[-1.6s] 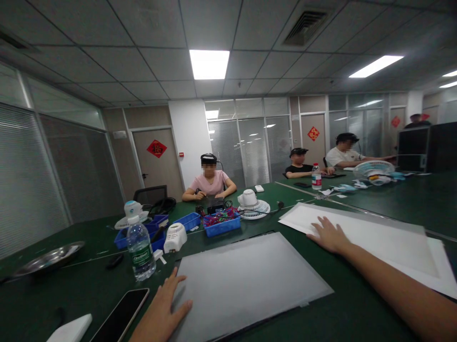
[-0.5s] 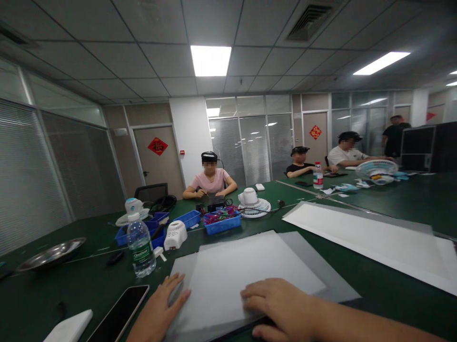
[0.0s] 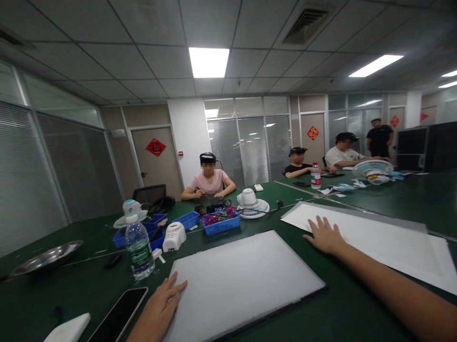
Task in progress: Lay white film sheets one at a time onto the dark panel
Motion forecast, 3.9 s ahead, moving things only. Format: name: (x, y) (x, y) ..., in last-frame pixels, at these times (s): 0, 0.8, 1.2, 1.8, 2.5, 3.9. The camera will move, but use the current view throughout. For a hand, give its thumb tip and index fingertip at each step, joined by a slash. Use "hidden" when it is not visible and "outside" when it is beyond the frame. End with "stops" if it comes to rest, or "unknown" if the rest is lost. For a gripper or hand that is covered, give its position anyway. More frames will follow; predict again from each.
translucent film sheet: (357, 231) (299, 265) (246, 279) (239, 282) (239, 282) hidden
opaque white film sheet: (370, 241) (370, 241) (370, 241) (374, 241) (250, 275) (237, 271)
left hand: (178, 296)/(185, 283) (182, 294)/(183, 282) (186, 296)/(184, 277) (173, 301)/(184, 283) (187, 297)/(185, 278) (166, 284)/(178, 275)
right hand: (305, 234)/(308, 221) (272, 277)/(271, 273) (264, 306)/(250, 284) (311, 235)/(314, 230) outside/(236, 313) (268, 307)/(264, 302)

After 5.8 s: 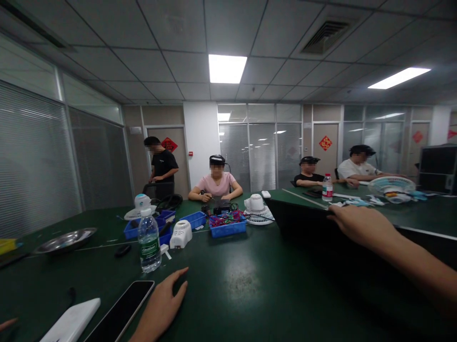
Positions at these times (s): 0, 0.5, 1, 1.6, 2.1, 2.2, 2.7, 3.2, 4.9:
dark glossy panel: (339, 245) (314, 290) (260, 295) (248, 283) (248, 283) (248, 283) (248, 283) hidden hidden
translucent film sheet: (382, 239) (382, 239) (382, 239) (382, 239) (382, 239) (382, 239) (382, 239) (360, 243) hidden
opaque white film sheet: (421, 236) (421, 236) (421, 236) (361, 246) (346, 245) (313, 252) (243, 284) (250, 285) (250, 285)
left hand: (186, 280)/(187, 267) (176, 274)/(183, 270) (188, 288)/(192, 279) (188, 284)/(187, 286) (196, 292)/(191, 276) (196, 289)/(191, 274) (198, 295)/(201, 278) (189, 289)/(195, 276) (191, 291)/(195, 277)
right hand: (331, 217)/(335, 217) (320, 264)/(315, 256) outside/(277, 332) (332, 245)/(338, 245) (309, 244)/(312, 248) (295, 265)/(299, 267) (291, 273)/(283, 267) (328, 251)/(332, 246) unknown

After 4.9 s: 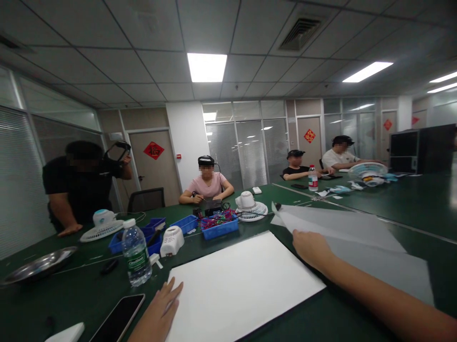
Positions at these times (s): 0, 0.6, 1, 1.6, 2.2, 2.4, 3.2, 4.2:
translucent film sheet: (343, 220) (343, 220) (342, 224) (352, 244) (358, 245) (360, 245) (359, 242) (240, 285)
left hand: (178, 300)/(182, 285) (186, 299)/(182, 280) (185, 299)/(187, 284) (188, 306)/(187, 290) (191, 299)/(188, 287) (194, 300)/(191, 288) unknown

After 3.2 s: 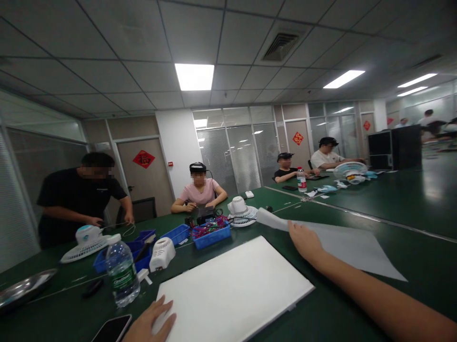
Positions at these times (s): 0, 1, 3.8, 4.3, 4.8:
dark glossy panel: hidden hidden (256, 307) (232, 306) (232, 306)
translucent film sheet: (332, 242) (217, 296) (305, 236) (305, 236) (321, 253)
right hand: (289, 235)/(288, 225) outside/(229, 300) (273, 339)/(257, 317) (274, 241)/(272, 232) (287, 245)/(293, 246)

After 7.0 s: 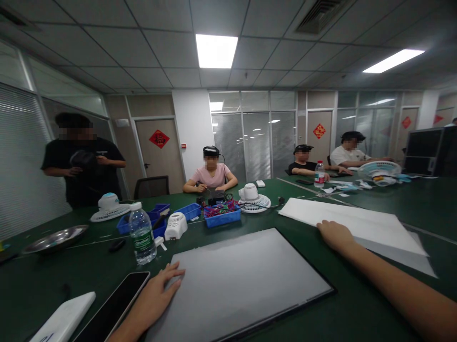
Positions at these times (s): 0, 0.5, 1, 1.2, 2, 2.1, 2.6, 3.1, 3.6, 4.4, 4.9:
translucent film sheet: hidden (342, 218) (349, 220) (353, 226) (240, 279) stops
translucent film sheet: (353, 228) (303, 252) (244, 279) (244, 279) hidden hidden hidden hidden hidden hidden hidden
opaque white film sheet: (350, 219) (350, 219) (350, 219) (350, 219) (350, 219) (350, 219) (350, 219) (352, 250) (258, 280) (235, 280) (232, 272)
left hand: (180, 280)/(183, 271) (179, 271)/(181, 263) (179, 281)/(185, 267) (185, 278)/(184, 267) (171, 267)/(178, 265) (172, 265)/(178, 264) (179, 273)/(170, 256) (175, 277)/(175, 263) (180, 280)/(178, 264) (178, 286)/(182, 266) (166, 271)/(175, 260)

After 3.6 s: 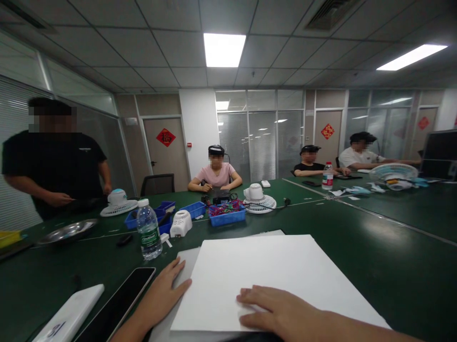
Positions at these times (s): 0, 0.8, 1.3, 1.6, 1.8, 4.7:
opaque white film sheet: (268, 283) (244, 281) (242, 273) (243, 256) (240, 264) hidden
left hand: (187, 279)/(184, 262) (185, 284)/(189, 264) (173, 268)/(182, 257) (186, 285)/(190, 260) (185, 282)/(190, 261) (186, 272)/(188, 265)
right hand: outside/(242, 318) outside/(257, 296) (289, 334)/(269, 323) (292, 284)/(276, 278) (288, 286)/(274, 278) unknown

